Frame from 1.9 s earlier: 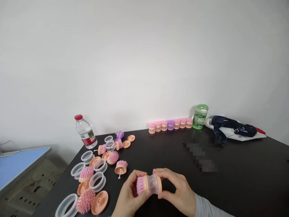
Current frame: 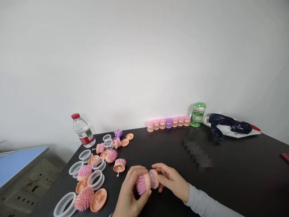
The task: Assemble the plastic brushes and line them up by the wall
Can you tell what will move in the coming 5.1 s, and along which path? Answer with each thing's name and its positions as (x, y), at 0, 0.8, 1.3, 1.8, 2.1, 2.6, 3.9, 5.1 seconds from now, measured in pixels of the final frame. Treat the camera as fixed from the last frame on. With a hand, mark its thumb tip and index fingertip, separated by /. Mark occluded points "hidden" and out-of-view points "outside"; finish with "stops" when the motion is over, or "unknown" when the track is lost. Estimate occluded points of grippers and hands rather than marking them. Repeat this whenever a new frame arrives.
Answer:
pink brush with clear body: (146, 182) (145, 177) (142, 133) (142, 127) stops
pink bristle brush head: (111, 156) (111, 156) (111, 156) (111, 156) (111, 158) (121, 149) (155, 176) (161, 187)
clear plastic ring: (96, 180) (96, 180) (96, 180) (96, 180) (96, 180) hidden (144, 178) (151, 187)
left hand: (149, 189)/(148, 175) (146, 185)/(140, 166) unknown
right hand: (154, 177)/(151, 170) (150, 189)/(139, 176) (144, 135)/(139, 132) (137, 133)/(133, 126) (113, 160)/(107, 155) (121, 155)/(119, 147) (158, 186)/(153, 171) (155, 184)/(153, 173)

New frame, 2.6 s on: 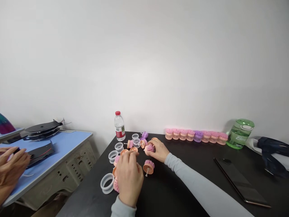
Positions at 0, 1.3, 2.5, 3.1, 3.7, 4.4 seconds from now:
pink bristle brush head: (149, 148) (189, 183) (197, 197) (188, 184) (190, 189) (175, 185)
clear plastic ring: hidden (176, 181) (185, 192) (177, 183) (178, 187) (168, 193)
left hand: (135, 164)/(139, 157) (180, 189)/(174, 175) (191, 210)/(182, 186) (183, 194)/(175, 176) (186, 198)/(178, 183) (181, 203)/(174, 182)
right hand: (149, 154)/(147, 145) (192, 195)/(187, 177) (189, 191)/(184, 180) (187, 201)/(185, 171) (187, 199)/(183, 176) (154, 152)/(154, 144)

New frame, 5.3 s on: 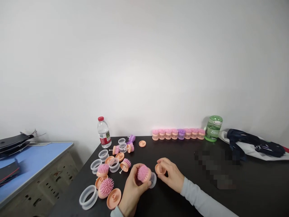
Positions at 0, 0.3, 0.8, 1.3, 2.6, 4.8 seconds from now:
pink bristle brush head: (144, 174) (147, 181) (151, 187) (151, 187) (151, 186) (149, 134)
clear plastic ring: (152, 180) (157, 179) (162, 186) (161, 186) (161, 184) hidden
peach round cap: (160, 169) (169, 186) (168, 186) (166, 186) (166, 184) hidden
left hand: (152, 182)/(146, 168) (160, 190)/(152, 176) (164, 199)/(157, 180) (164, 198)/(157, 182) (165, 198)/(158, 179) (155, 193)/(159, 184)
right hand: (162, 176)/(160, 174) (170, 198)/(163, 176) (162, 208)/(160, 175) (165, 198)/(160, 173) (165, 194)/(162, 174) (126, 154)/(126, 151)

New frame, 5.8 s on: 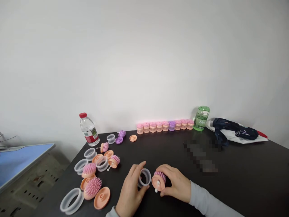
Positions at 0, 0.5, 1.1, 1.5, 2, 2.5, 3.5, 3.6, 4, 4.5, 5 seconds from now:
pink bristle brush head: (159, 180) (157, 180) (158, 182) (159, 185) (157, 181) (155, 179) (149, 177) (141, 171) (133, 168) (128, 172) (134, 177)
clear plastic ring: (144, 178) (148, 184) (147, 182) (149, 185) (146, 181) (146, 180) (135, 179) (134, 179) (128, 177) (137, 171) (144, 174)
peach round cap: (133, 138) (133, 138) (133, 138) (133, 138) (133, 138) (133, 138) (133, 138) (133, 138) (137, 142) (143, 149) (152, 170)
left hand: (144, 185)/(147, 165) (154, 191)/(151, 180) (158, 193)/(154, 179) (160, 199)/(155, 182) (158, 194)/(152, 176) (158, 194)/(151, 175) (148, 185)/(149, 171) (143, 180)/(141, 167) (141, 177)/(135, 165) (141, 176)/(133, 164) (147, 184)/(140, 170)
right hand: (162, 196)/(156, 175) (160, 192)/(154, 173) (160, 191)/(156, 175) (157, 190)/(160, 187) (159, 185)/(156, 165) (159, 194)/(157, 163) (150, 172)/(150, 171) (148, 160)/(146, 157) (131, 145)/(129, 138) (141, 152)/(140, 147) (154, 181)/(157, 169)

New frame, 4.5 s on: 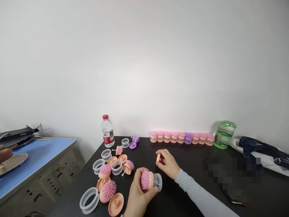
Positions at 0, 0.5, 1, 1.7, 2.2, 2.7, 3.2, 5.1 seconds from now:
pink bristle brush head: (147, 180) (153, 187) (155, 190) (157, 193) (158, 198) (165, 205) (159, 191) (160, 186)
clear plastic ring: (157, 181) (164, 186) (166, 190) (167, 195) (167, 200) (176, 206) (170, 194) (167, 190)
peach round cap: (158, 159) (174, 184) (174, 190) (176, 196) (178, 202) (184, 207) (178, 196) (181, 192)
left hand: (159, 188)/(149, 173) (167, 198)/(157, 180) (170, 203)/(159, 185) (170, 207)/(161, 193) (166, 198)/(164, 201) (172, 212)/(177, 202) (167, 196)/(163, 181) (165, 186)/(164, 179)
right hand: (156, 161)/(155, 155) (176, 197)/(177, 184) (172, 204)/(167, 178) (175, 204)/(168, 187) (180, 215)/(172, 195) (172, 182)/outside (171, 190)/(170, 199) (173, 212)/(174, 187)

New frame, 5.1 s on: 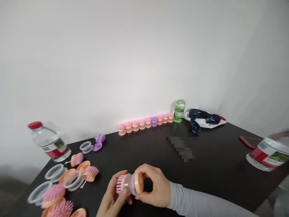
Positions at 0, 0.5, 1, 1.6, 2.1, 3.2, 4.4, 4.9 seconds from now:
pink bristle brush head: (121, 184) (120, 189) (124, 195) (125, 192) (122, 179) (111, 140) (113, 134) (113, 134)
clear plastic ring: (130, 184) (129, 187) (134, 192) (135, 184) hidden hidden hidden hidden
peach round cap: (139, 182) (137, 184) (141, 188) (140, 182) hidden hidden hidden hidden
purple bristle brush head: (100, 139) (100, 139) (100, 139) (100, 139) (100, 139) (100, 139) (113, 157) (145, 165)
left hand: (125, 183)/(127, 174) (128, 188)/(127, 182) (135, 209)/(128, 192) (133, 196)/(128, 184) (125, 188)/(119, 169) (120, 192)/(114, 172) (105, 191)/(104, 172) (74, 194)/(73, 179)
right hand: (136, 201)/(136, 178) (131, 206)/(135, 177) (134, 202)/(140, 190) (136, 177)/(132, 184) (129, 192)/(122, 166) (107, 142)/(107, 137) (107, 174)/(107, 166) (146, 172)/(141, 173)

